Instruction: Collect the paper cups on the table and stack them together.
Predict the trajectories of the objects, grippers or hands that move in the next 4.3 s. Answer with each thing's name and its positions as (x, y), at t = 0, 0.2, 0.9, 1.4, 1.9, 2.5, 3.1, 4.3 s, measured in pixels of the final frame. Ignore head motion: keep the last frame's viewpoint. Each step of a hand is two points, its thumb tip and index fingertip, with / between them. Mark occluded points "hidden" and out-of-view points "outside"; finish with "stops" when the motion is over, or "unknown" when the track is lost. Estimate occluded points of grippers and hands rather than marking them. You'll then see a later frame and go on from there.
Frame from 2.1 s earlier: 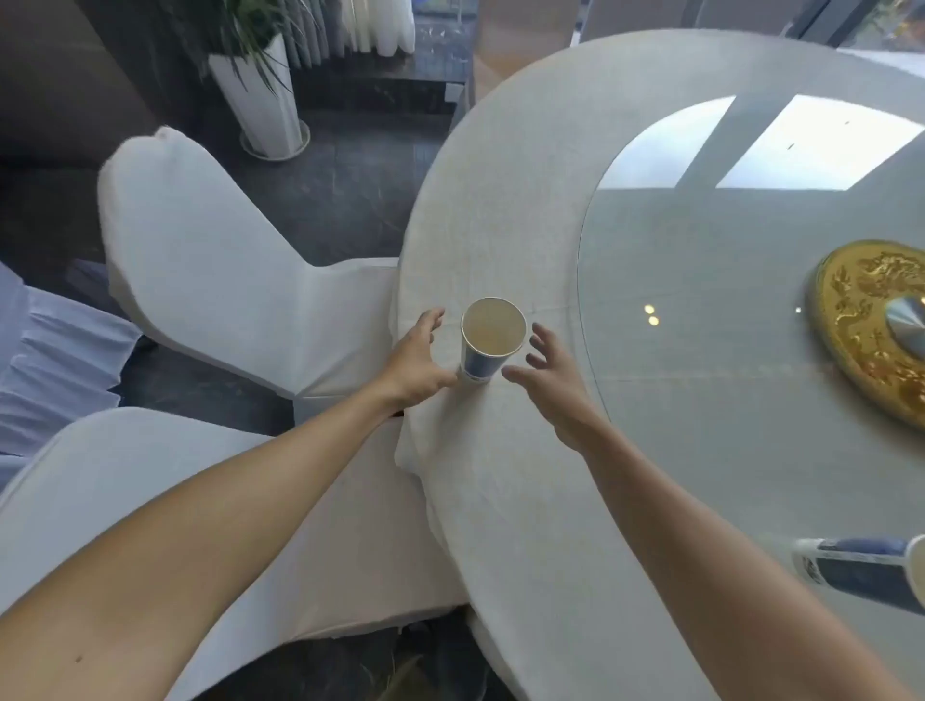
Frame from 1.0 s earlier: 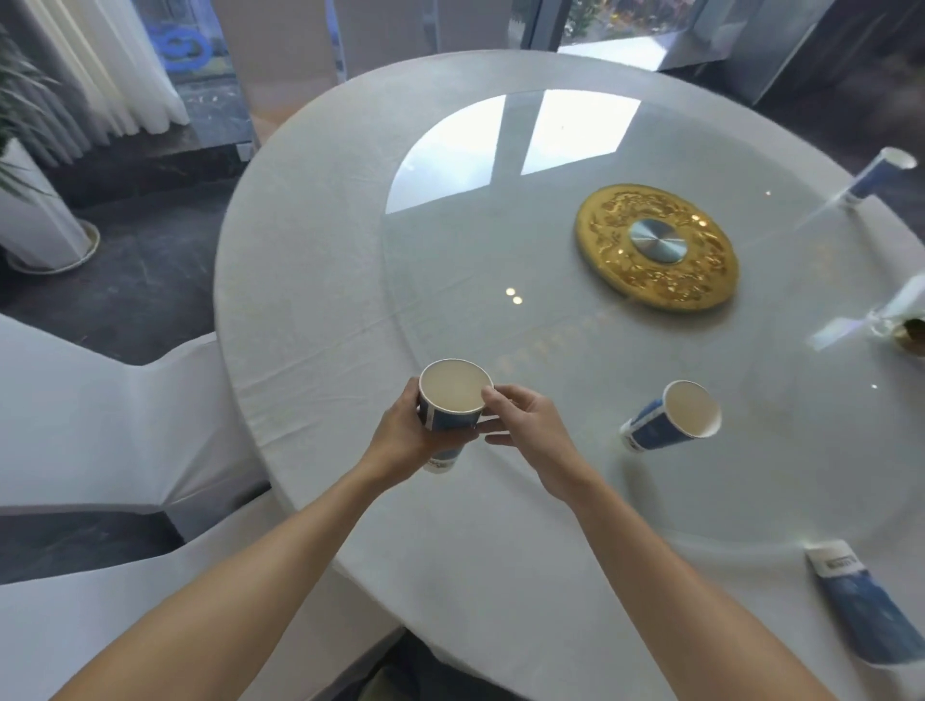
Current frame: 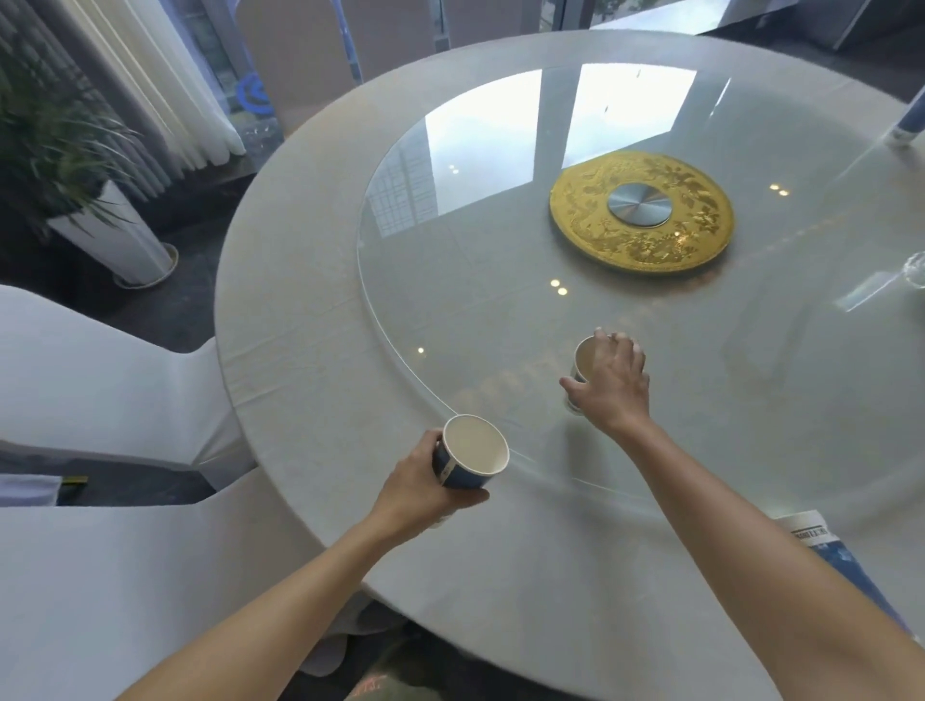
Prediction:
blue paper cup: (467, 457) (465, 448) (547, 491) (647, 579) (800, 675) (741, 656) outside outside
blue paper cup: (587, 369) (587, 379) (620, 504) (678, 575) hidden hidden hidden hidden
blue paper cup: (843, 567) (843, 567) (843, 567) (843, 567) (843, 567) (859, 587) outside hidden
left hand: (484, 494)/(457, 441) (478, 487)/(460, 433) (553, 545)/(562, 477) (653, 639)/(671, 566) outside/(801, 646) outside/(736, 616) outside outside
right hand: (564, 378)/(600, 335) (570, 381)/(599, 347) (614, 482)/(656, 460) (681, 565)/(708, 541) (839, 646)/(826, 613) (851, 625)/(909, 636) outside outside

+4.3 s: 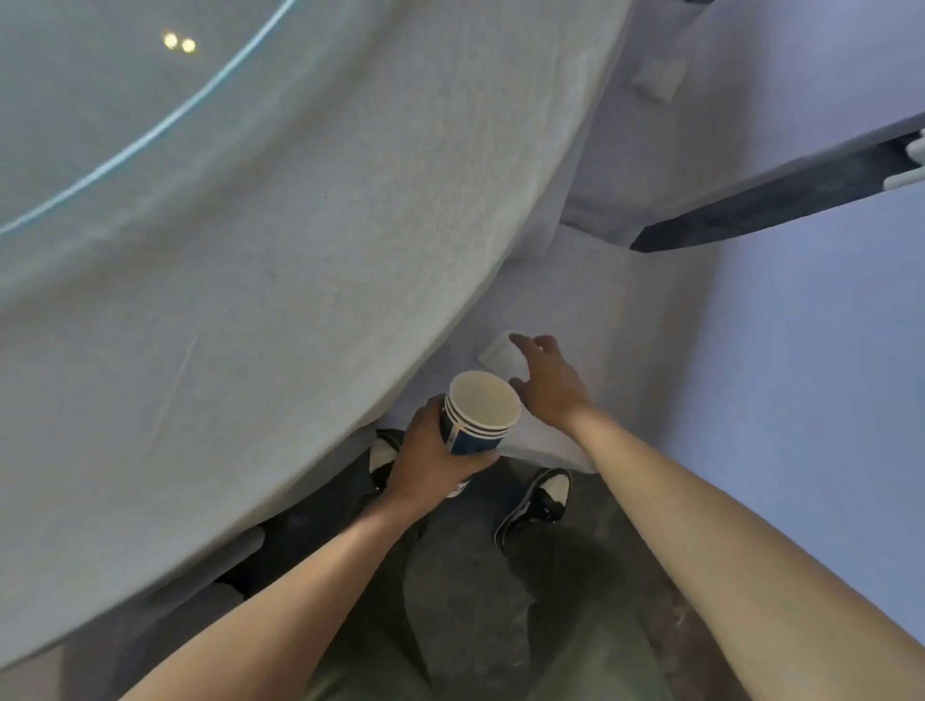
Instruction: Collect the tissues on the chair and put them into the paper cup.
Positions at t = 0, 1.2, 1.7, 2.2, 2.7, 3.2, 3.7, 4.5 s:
blue paper cup: (474, 426) (851, 453) outside outside outside outside outside (712, 37)
crumpled white tissue: (500, 354) outside hidden hidden hidden hidden hidden hidden
left hand: (496, 455)/(461, 400) (896, 565)/(862, 378) outside outside outside outside outside (755, 23)/(690, 49)
right hand: (513, 382)/(515, 339) outside unknown

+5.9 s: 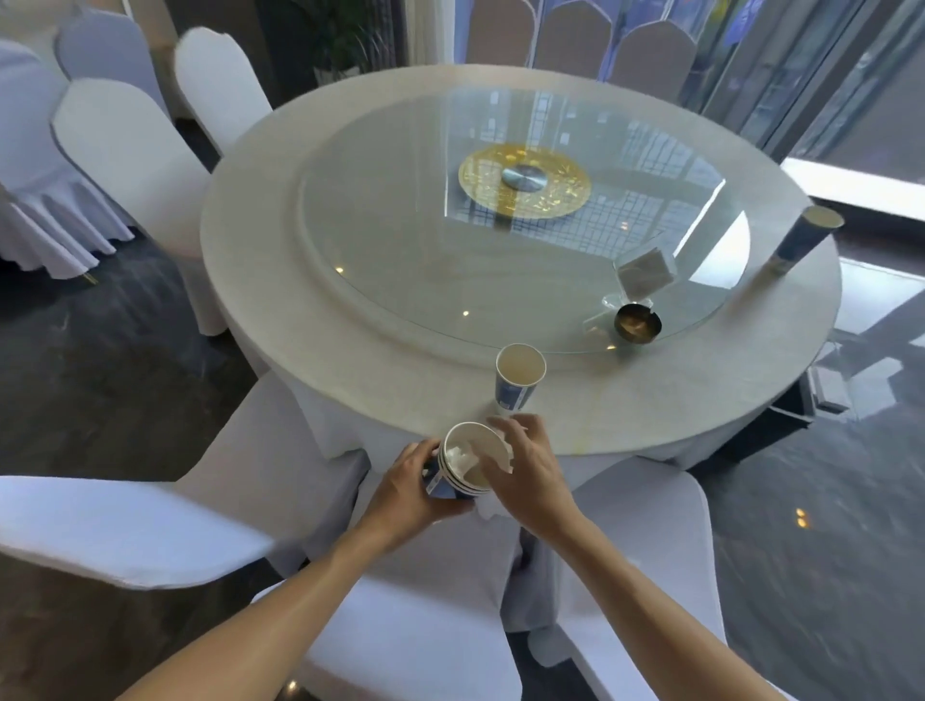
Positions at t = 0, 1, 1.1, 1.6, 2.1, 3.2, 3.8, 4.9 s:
blue paper cup: (460, 467) (538, 316) (539, 315) (520, 363) (536, 376) (594, 509) (585, 540) (761, 565)
crumpled white tissue: (465, 461) (533, 303) (535, 304) (517, 363) (540, 372) (602, 502) (592, 534) hidden
crumpled white tissue: (613, 581) (613, 581) (613, 581) (613, 581) (613, 581) (613, 581) hidden (779, 544)
left hand: (475, 503)/(455, 449) (546, 342)/(526, 302) (549, 339)/(528, 303) (530, 389)/(509, 356) (541, 404)/(526, 363) (609, 535)/(585, 496) (598, 567)/(576, 524) (795, 622)/(756, 531)
right hand: (488, 457)/(484, 432) (566, 297)/(554, 305) (567, 296)/(555, 304) (542, 348)/(531, 357) (562, 375)/(547, 378) (629, 563)/(633, 532) (625, 601)/(614, 594) (800, 561)/(803, 579)

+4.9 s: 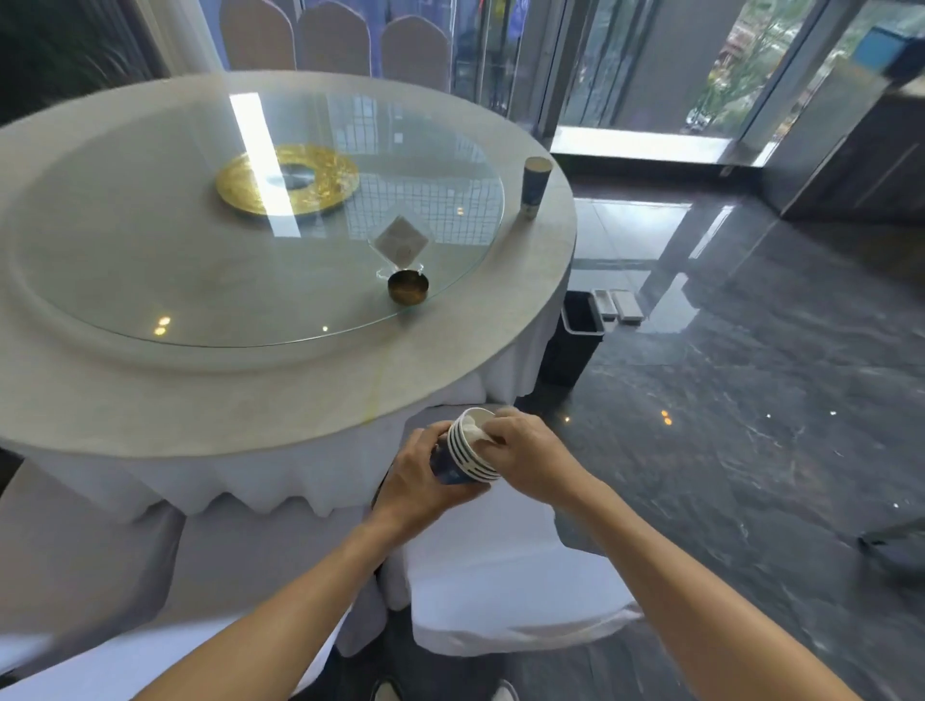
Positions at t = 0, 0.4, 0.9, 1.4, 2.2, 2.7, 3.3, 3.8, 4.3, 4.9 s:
blue paper cup: (462, 451) (552, 443) (627, 433) (634, 349) (576, 236) (523, 174) (513, 150) (547, 149) (580, 178) (605, 230)
blue paper cup: (535, 185) (535, 185) (535, 185) (535, 185) (535, 185) (535, 185) (537, 178) (562, 172) (598, 175) hidden
crumpled white tissue: (476, 429) hidden hidden hidden (618, 200) (546, 126) (532, 98) (567, 105) (597, 140) (620, 199)
left hand: (488, 486)/(459, 425) (618, 489)/(570, 427) (707, 452)/(663, 402) (703, 346)/(657, 314) (635, 215)/(602, 199) (564, 132)/(531, 136) (549, 102)/(522, 110) (582, 111)/(551, 116) (612, 136)/(590, 142) (613, 198)/(606, 200)
right hand: (476, 435)/(488, 449) (608, 469)/(627, 511) (714, 422)/(748, 459) (706, 304)/(737, 331) (628, 176)/(619, 178) (555, 173)/(559, 157) (543, 175)/(540, 161) (565, 161)/(563, 146) (597, 166)/(596, 155) (637, 207)/(621, 201)

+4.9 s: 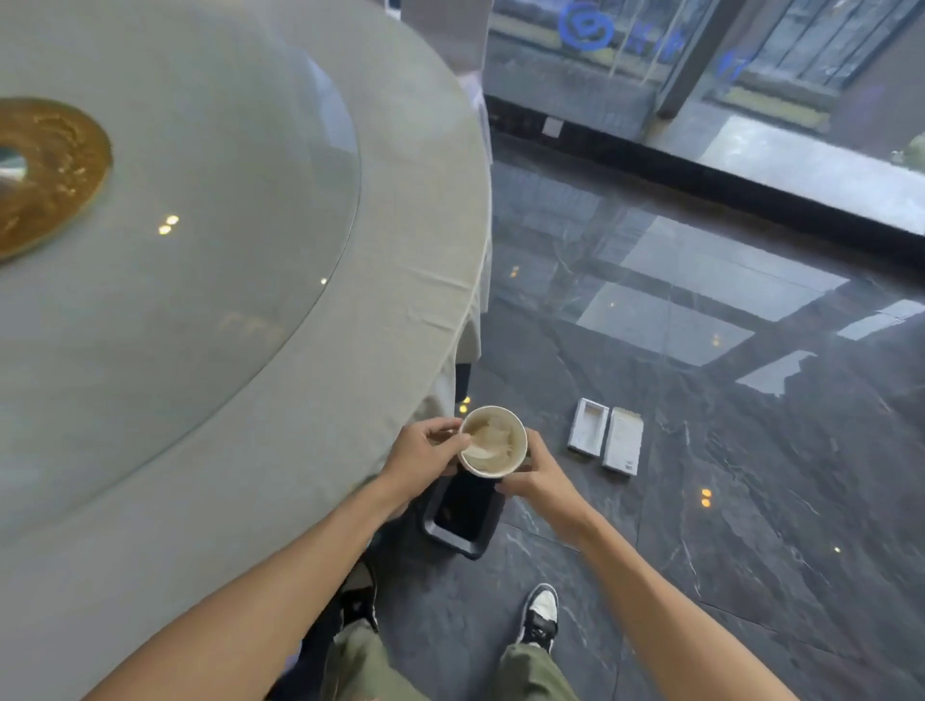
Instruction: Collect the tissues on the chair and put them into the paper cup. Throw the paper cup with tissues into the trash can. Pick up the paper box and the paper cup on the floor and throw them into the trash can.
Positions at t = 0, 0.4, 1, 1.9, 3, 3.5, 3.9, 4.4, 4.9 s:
blue paper cup: (491, 442) (480, 500) (466, 526) (465, 508) stops
crumpled white tissue: (491, 441) (485, 495) hidden hidden hidden hidden hidden hidden hidden
white open box tray: (588, 428) (588, 428) (588, 428) (588, 428) (588, 428) (588, 428) (588, 428) (589, 428) (585, 405)
white paper box with barcode: (623, 441) (623, 441) (623, 441) (623, 441) (623, 441) (623, 441) (623, 441) (621, 442) (613, 418)
left hand: (468, 440)/(468, 426) (470, 495)/(469, 485) (462, 525)/(462, 530) (504, 504)/(489, 491) (685, 325)/(654, 307) (650, 331)/(619, 314) (613, 389)/(586, 371) (590, 423)/(575, 417) (584, 394)/(574, 394)
right hand: (504, 489)/(496, 443) (499, 498)/(488, 494) (488, 525)/(483, 518) (542, 513)/(537, 518) (721, 334)/(720, 321) (685, 340)/(698, 319) (636, 393)/(653, 377) (613, 425)/(639, 425) (614, 399)/(630, 401)

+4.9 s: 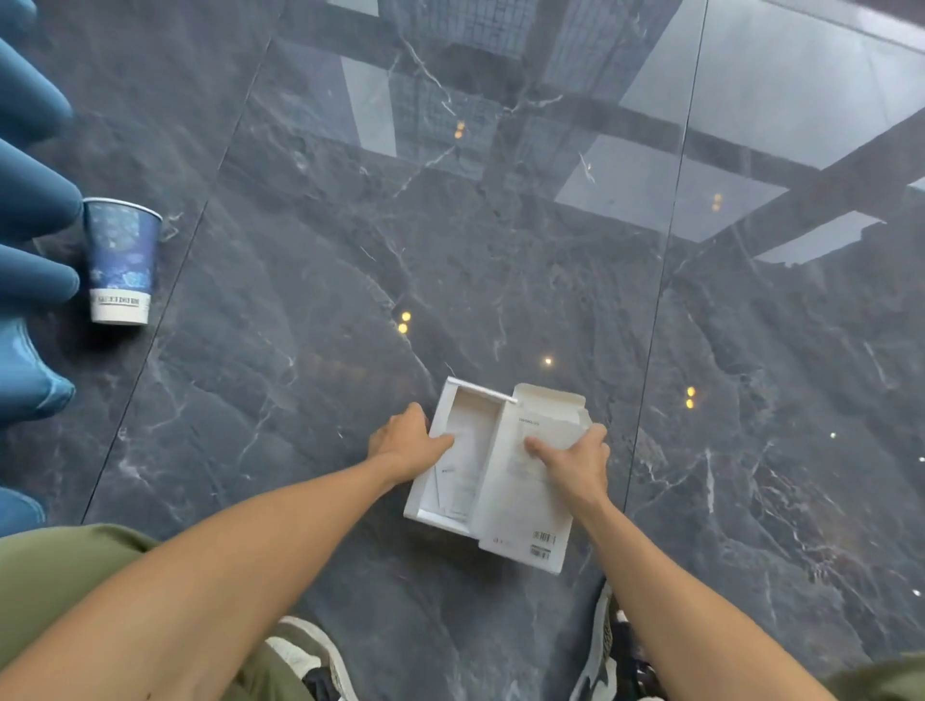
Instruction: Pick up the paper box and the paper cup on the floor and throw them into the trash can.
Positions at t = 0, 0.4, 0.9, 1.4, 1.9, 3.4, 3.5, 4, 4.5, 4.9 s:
blue paper cup: (121, 262) (121, 262) (121, 262) (121, 262) (110, 238) hidden hidden hidden hidden outside
white open box tray: (458, 455) (393, 323) (310, 267) (98, 290) (2, 371) hidden hidden hidden hidden hidden
white paper box with barcode: (532, 478) (498, 319) (374, 313) (209, 308) (122, 351) hidden hidden hidden hidden hidden
left hand: (448, 436)/(424, 433) (381, 298)/(370, 309) (332, 242)/(346, 273) (146, 257)/(148, 287) (40, 323)/(54, 344) unknown
right hand: (530, 438)/(575, 436) (507, 268)/(550, 271) (345, 238)/(395, 247) (186, 183)/(199, 163) (100, 236)/(96, 191) unknown

